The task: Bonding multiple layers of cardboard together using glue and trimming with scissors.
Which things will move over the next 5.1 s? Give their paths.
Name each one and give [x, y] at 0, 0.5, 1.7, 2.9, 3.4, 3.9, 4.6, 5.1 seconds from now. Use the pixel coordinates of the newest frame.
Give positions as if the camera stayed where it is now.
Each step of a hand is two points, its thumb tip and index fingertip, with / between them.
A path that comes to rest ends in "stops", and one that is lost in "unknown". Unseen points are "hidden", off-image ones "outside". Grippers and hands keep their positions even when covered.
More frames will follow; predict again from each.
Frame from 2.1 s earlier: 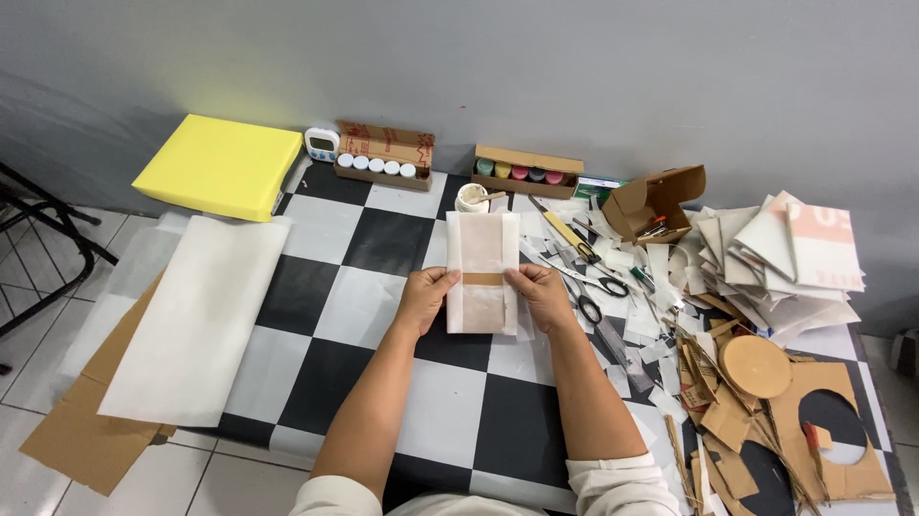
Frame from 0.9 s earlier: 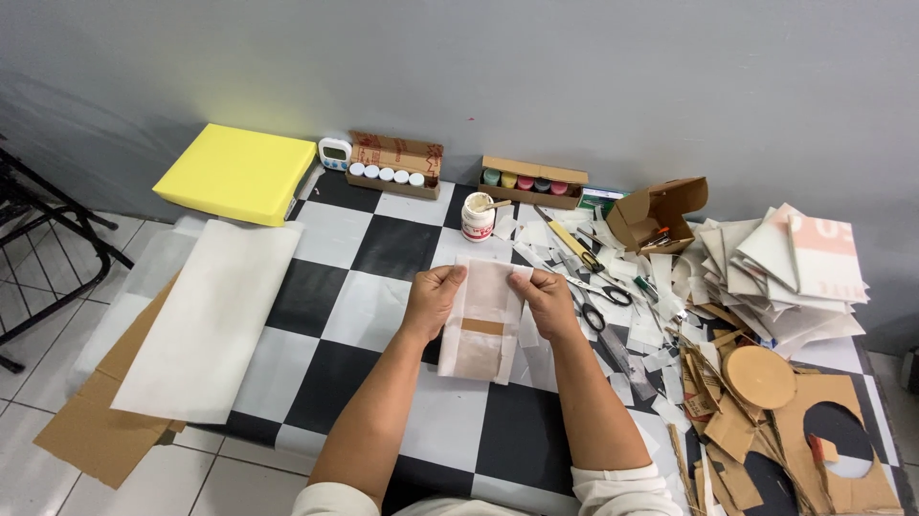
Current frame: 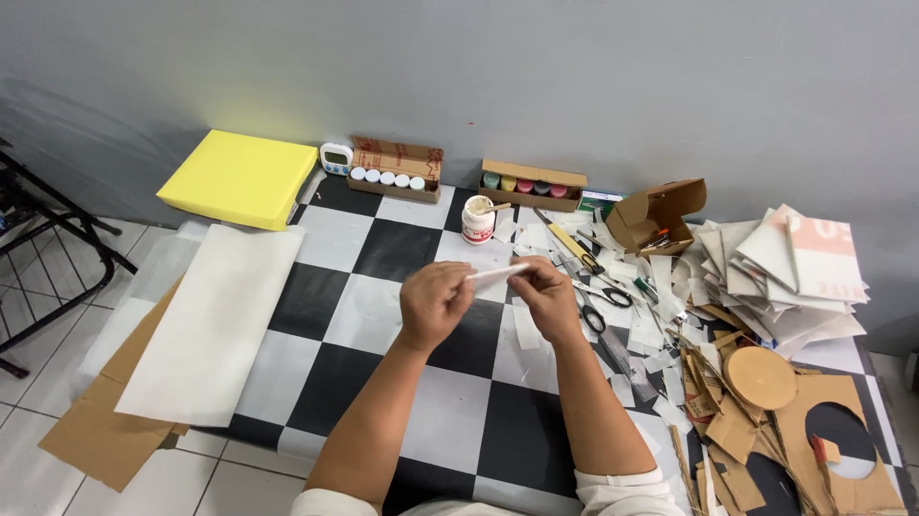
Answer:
paper-wrapped cardboard panel with pink print: [492, 278] [445, 277] [418, 244] [411, 238] [408, 238] stops
black-handled scissors: [587, 294] [587, 294] [595, 287] [579, 282] [528, 272] [493, 277] [483, 284] [480, 285]
left hand: [473, 273]/[474, 273] [494, 322]/[480, 318] [454, 255]/[452, 241] [444, 247]/[450, 240] [437, 247]/[442, 240] stops
right hand: [507, 280]/[509, 273] [497, 283]/[495, 282] [610, 314]/[614, 303] [591, 299]/[596, 284] [510, 303]/[520, 280] [484, 304]/[494, 276] [475, 312]/[482, 285] [473, 312]/[478, 288]

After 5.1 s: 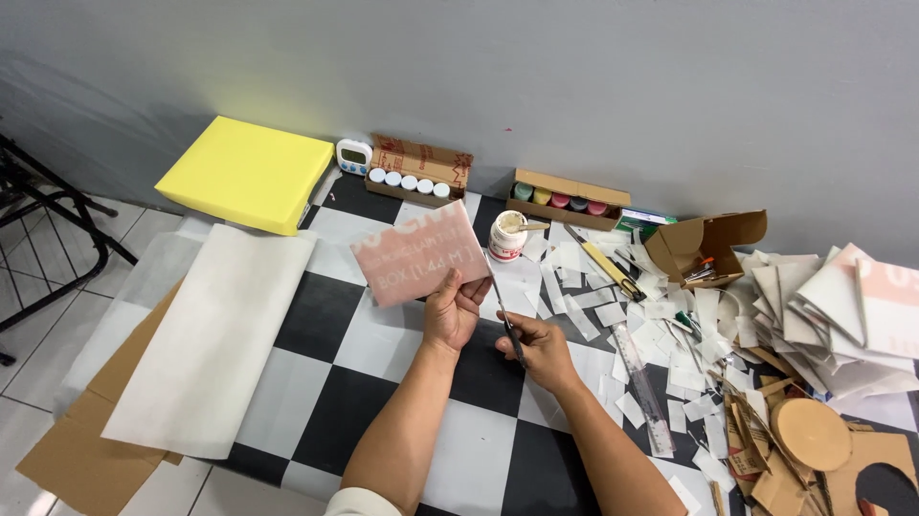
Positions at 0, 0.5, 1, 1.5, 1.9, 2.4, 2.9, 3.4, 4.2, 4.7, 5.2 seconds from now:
paper-wrapped cardboard panel with pink print: [419, 254] [422, 253] [421, 253] [425, 253] [431, 254] [432, 254] [437, 256] [439, 256] [504, 273] [510, 271] [500, 292]
black-handled scissors: [507, 320] [509, 318] [507, 318] [506, 319] [509, 317] [510, 316] [512, 316] [513, 314] [606, 283] [609, 286] [575, 285]
left hand: [455, 271]/[460, 257] [459, 269]/[460, 257] [458, 269]/[459, 259] [460, 269]/[461, 260] [465, 272]/[468, 264] [468, 273]/[471, 264] [472, 276]/[476, 266] [478, 277]/[482, 273] [506, 326]/[508, 300] [508, 313]/[488, 333] [475, 273]/[469, 253]
right hand: [495, 345]/[501, 316] [497, 339]/[499, 316] [495, 340]/[498, 317] [493, 340]/[495, 319] [496, 338]/[499, 316] [495, 338]/[500, 317] [495, 338]/[500, 318] [505, 328]/[512, 306] [586, 294]/[587, 273] [578, 296]/[593, 283] [547, 313]/[557, 291]

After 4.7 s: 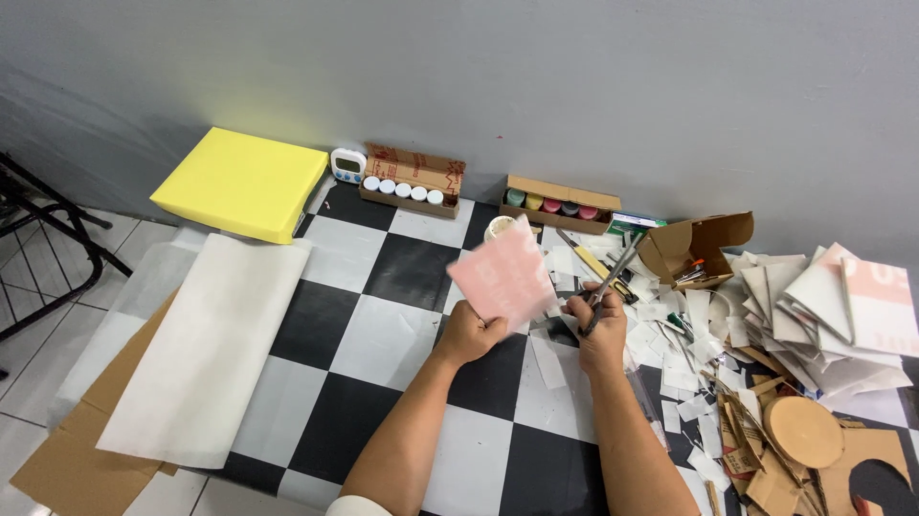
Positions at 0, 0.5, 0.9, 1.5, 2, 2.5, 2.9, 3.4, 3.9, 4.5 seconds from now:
paper-wrapped cardboard panel with pink print: [504, 274] [495, 295] [508, 281] [502, 275] [514, 287] [497, 276] [484, 297] [487, 347] [492, 361] [500, 315]
black-handled scissors: [602, 288] [569, 287] [585, 287] [576, 288] [574, 291] [571, 292] [545, 309] [558, 301] [552, 315] [551, 313]
left hand: [502, 315]/[483, 336] [470, 276]/[463, 256] [512, 312]/[512, 307] [508, 307]/[507, 301] [513, 315]/[516, 307] [499, 302]/[500, 292] [510, 295]/[497, 274] [501, 299]/[498, 304] [488, 304]/[492, 297] [496, 299]/[512, 281]
right hand: [572, 298]/[586, 285] [541, 315]/[551, 294] [558, 303]/[568, 289] [549, 306]/[559, 294] [546, 315]/[559, 295] [540, 318]/[553, 297] [529, 329]/[537, 305] [530, 325]/[542, 299] [535, 346]/[544, 305] [541, 326]/[561, 294]

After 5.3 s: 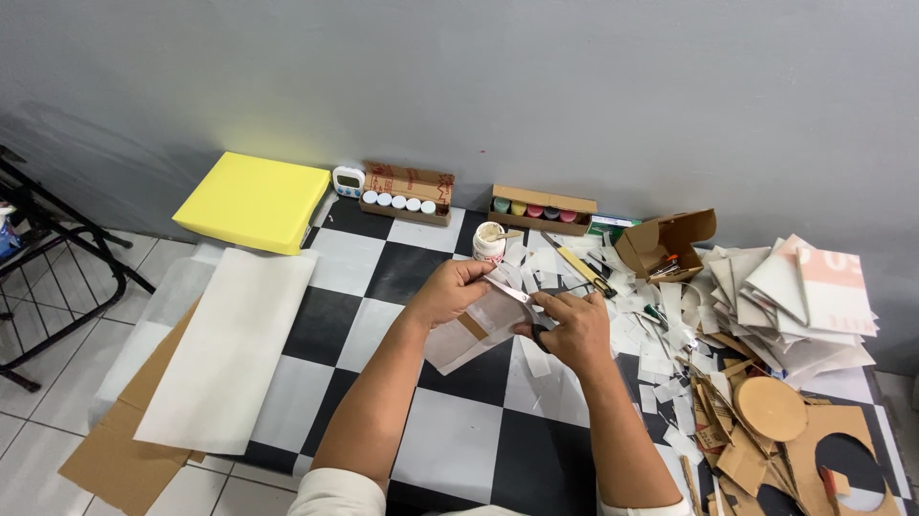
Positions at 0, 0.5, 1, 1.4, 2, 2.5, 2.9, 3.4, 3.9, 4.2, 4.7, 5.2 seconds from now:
paper-wrapped cardboard panel with pink print: [474, 321] [478, 318] [501, 318] [490, 339] [486, 334] [484, 338] [484, 336] [486, 331] [487, 316] [523, 270] [491, 272] [461, 259]
black-handled scissors: [528, 302] [535, 310] [563, 293] [573, 290] [568, 293] [568, 294] [568, 290] [573, 284] [580, 284] [612, 293] [570, 292] [587, 289]
left hand: [488, 290]/[502, 280] [490, 291]/[504, 277] [487, 275]/[491, 268] [487, 299]/[486, 303] [490, 276]/[481, 286] [489, 280]/[491, 294] [479, 273]/[488, 294] [479, 276]/[481, 300] [486, 280]/[475, 287] [522, 318]/[493, 344] [495, 295]/[503, 308] [444, 275]/[461, 282]
right hand: [515, 325]/[529, 299] [520, 326]/[534, 304] [526, 315]/[538, 299] [527, 313]/[539, 297] [518, 320]/[530, 307] [520, 322]/[533, 309] [521, 319]/[533, 306] [526, 313]/[537, 300] [533, 309]/[546, 294] [567, 295]/[584, 295] [534, 302]/[548, 295] [547, 296]/[564, 282]

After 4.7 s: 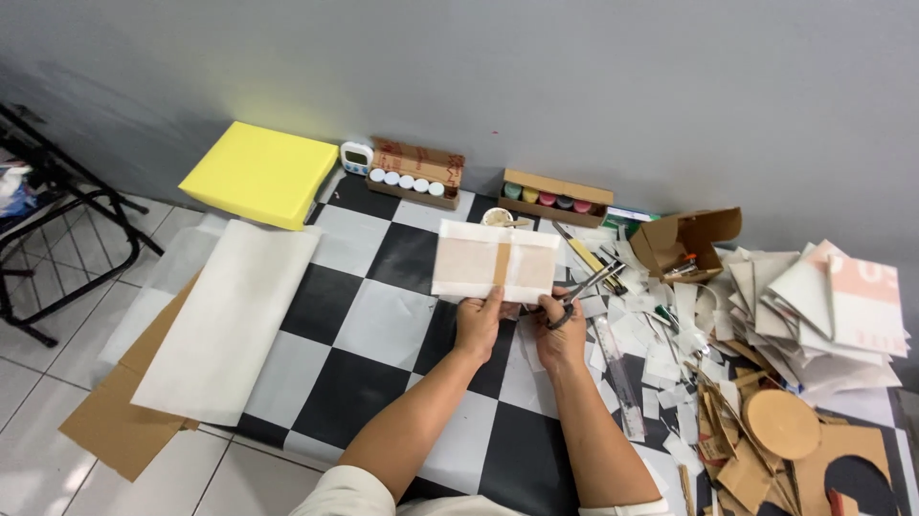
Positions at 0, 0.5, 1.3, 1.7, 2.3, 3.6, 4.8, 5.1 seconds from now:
paper-wrapped cardboard panel with pink print: [497, 262] [466, 247] [479, 267] [505, 289] [505, 287] [508, 262] [520, 301] [524, 295]
black-handled scissors: [573, 294] [590, 294] [561, 289] [554, 282] [517, 255] stops
left hand: [499, 286]/[508, 300] [449, 263]/[466, 271] [477, 279]/[482, 273] [494, 306]/[508, 295] [495, 309]/[508, 295] [451, 278]/[456, 284] [437, 271]/[466, 262] [469, 287]/[468, 264]
right hand: [540, 296]/[556, 289] [554, 291]/[573, 277] [551, 302]/[583, 271] [556, 313]/[581, 281] [550, 297]/[549, 287] [554, 287]/[557, 277] [556, 293]/[562, 290] [608, 282]/[590, 269]

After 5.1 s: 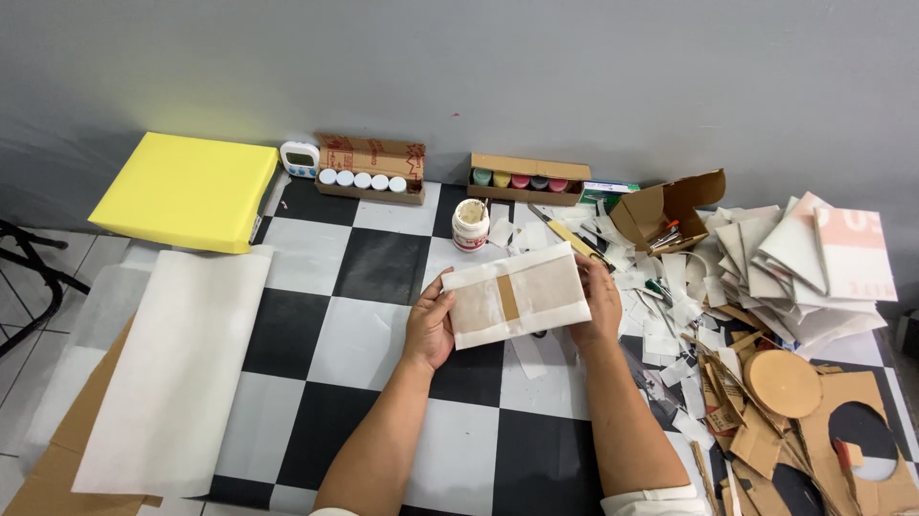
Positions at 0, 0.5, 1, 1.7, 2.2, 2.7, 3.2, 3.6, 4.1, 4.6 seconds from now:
paper-wrapped cardboard panel with pink print: [515, 295] [512, 313] [514, 317] [500, 292] [494, 285] [483, 289] [409, 265] [440, 303] [459, 316] [471, 301]
black-handled scissors: [537, 333] [537, 333] [537, 333] [537, 333] [537, 333] [537, 333] [537, 333] [537, 333] [537, 333] [541, 298]
translucent white paper strip: [528, 357] [528, 357] [528, 357] [528, 357] [528, 357] [528, 357] [529, 343] [563, 277] hidden hidden
left hand: [454, 293]/[449, 267] [456, 295]/[460, 278] [459, 295]/[466, 293] [460, 291]/[466, 292] [469, 295]/[471, 302] [456, 290]/[457, 291] [407, 286]/[412, 282] [494, 331]/[494, 330] [460, 350]/[441, 277] [465, 330]/[443, 276]
right hand: [601, 268]/[580, 257] [572, 274]/[569, 280] [567, 280]/[564, 289] [574, 273]/[570, 254] [527, 296]/[530, 262] [534, 290]/[530, 265] [519, 332]/[520, 317] [578, 276]/[588, 258] [542, 292]/[551, 269] [549, 308]/[548, 278]

